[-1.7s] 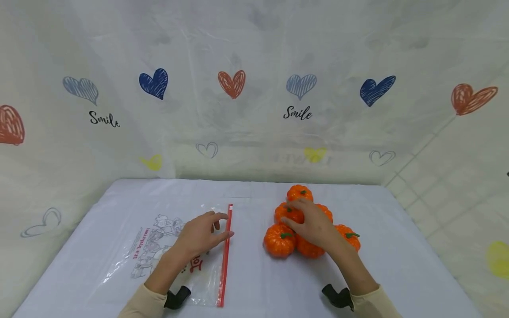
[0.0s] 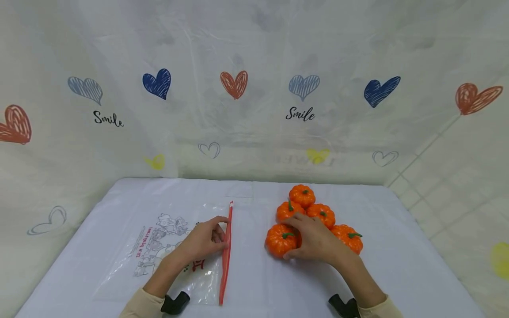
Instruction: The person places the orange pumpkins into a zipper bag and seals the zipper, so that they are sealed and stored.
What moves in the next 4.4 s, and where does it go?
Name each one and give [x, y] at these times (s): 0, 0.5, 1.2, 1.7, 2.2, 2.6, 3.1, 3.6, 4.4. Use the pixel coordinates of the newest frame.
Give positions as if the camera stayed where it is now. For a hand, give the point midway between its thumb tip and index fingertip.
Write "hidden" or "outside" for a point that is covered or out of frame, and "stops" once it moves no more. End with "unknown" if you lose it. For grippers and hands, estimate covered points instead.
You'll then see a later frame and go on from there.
clear zipper bag with red seal: [170, 250] [170, 250] [170, 248] [171, 245] [171, 244] [171, 243] [171, 242] [174, 235] [177, 229]
small orange pumpkin: [282, 240] [278, 239] [271, 223] [264, 220] [254, 219] [247, 218] [242, 217] [243, 224] [243, 229]
left hand: [236, 235] [234, 232] [231, 229] [231, 227] [230, 226] [231, 226] [229, 225] [228, 221] [226, 216]
right hand: [290, 242] [286, 240] [280, 225] [274, 221] [263, 220] [256, 218] [251, 216] [251, 223] [249, 227]

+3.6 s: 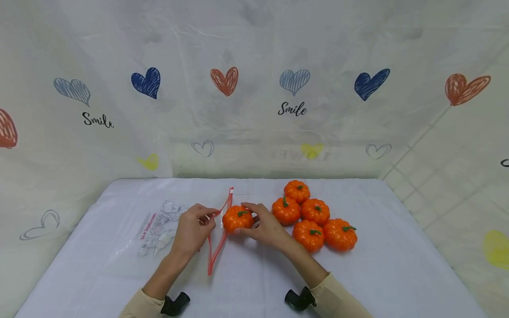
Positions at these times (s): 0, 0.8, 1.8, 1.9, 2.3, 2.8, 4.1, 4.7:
clear zipper bag with red seal: [169, 233] [172, 228] [170, 230] [170, 230] [169, 229] [170, 229] [173, 229] [179, 227]
small orange pumpkin: [238, 220] [237, 225] [234, 221] [232, 221] [228, 217] [226, 214] [224, 206] [217, 216]
left hand: [222, 218] [220, 213] [220, 211] [220, 211] [220, 210] [219, 208] [218, 203] [217, 202]
right hand: [245, 219] [244, 223] [243, 222] [241, 222] [239, 218] [238, 214] [236, 207] [239, 211]

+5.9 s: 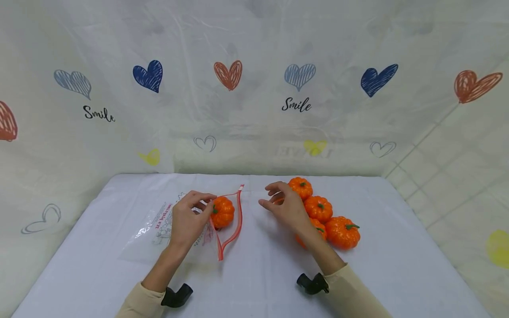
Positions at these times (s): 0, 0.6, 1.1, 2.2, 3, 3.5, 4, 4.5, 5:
small orange pumpkin: [288, 208] [288, 208] [288, 208] [286, 206] [276, 210] [274, 208] [267, 204] [260, 210] [257, 212]
right hand: [269, 197] [281, 196] [293, 195] [295, 199] [285, 208] [282, 207] [276, 204] [270, 210] [267, 214]

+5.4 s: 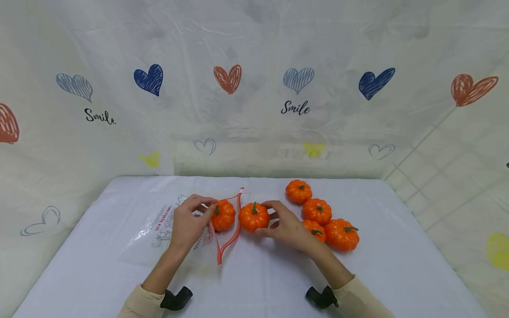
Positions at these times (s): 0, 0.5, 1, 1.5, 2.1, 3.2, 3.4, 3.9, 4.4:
small orange pumpkin: [254, 217] [250, 221] [246, 224] [242, 226] [239, 220] [234, 215] [233, 214] [231, 214] [229, 213]
right hand: [264, 219] [260, 223] [256, 226] [254, 226] [250, 220] [245, 215] stops

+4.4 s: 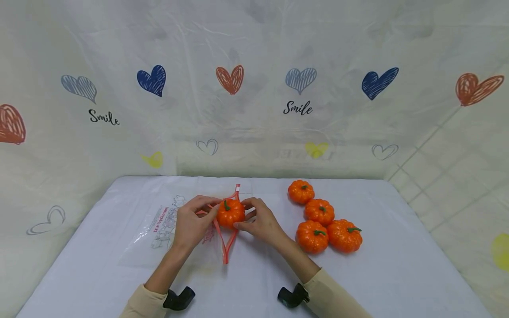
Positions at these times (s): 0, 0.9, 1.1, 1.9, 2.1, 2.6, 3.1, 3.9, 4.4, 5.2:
right hand: [244, 215] [240, 215] [239, 215] [238, 213] [238, 213] [240, 214] [256, 208] [278, 208] [292, 209] [313, 217]

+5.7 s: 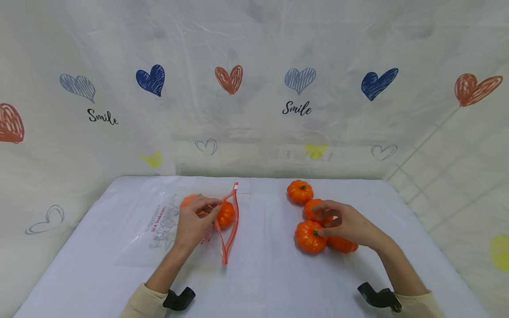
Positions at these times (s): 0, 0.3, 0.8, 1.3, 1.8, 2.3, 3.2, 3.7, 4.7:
small orange pumpkin: [311, 237] [311, 237] [305, 240] [300, 239] [293, 237] [289, 234] [277, 223] [271, 217] [256, 216]
right hand: [321, 224] [322, 229] [318, 237] [311, 239] [303, 237] [298, 234] [288, 223] [283, 217] [268, 217]

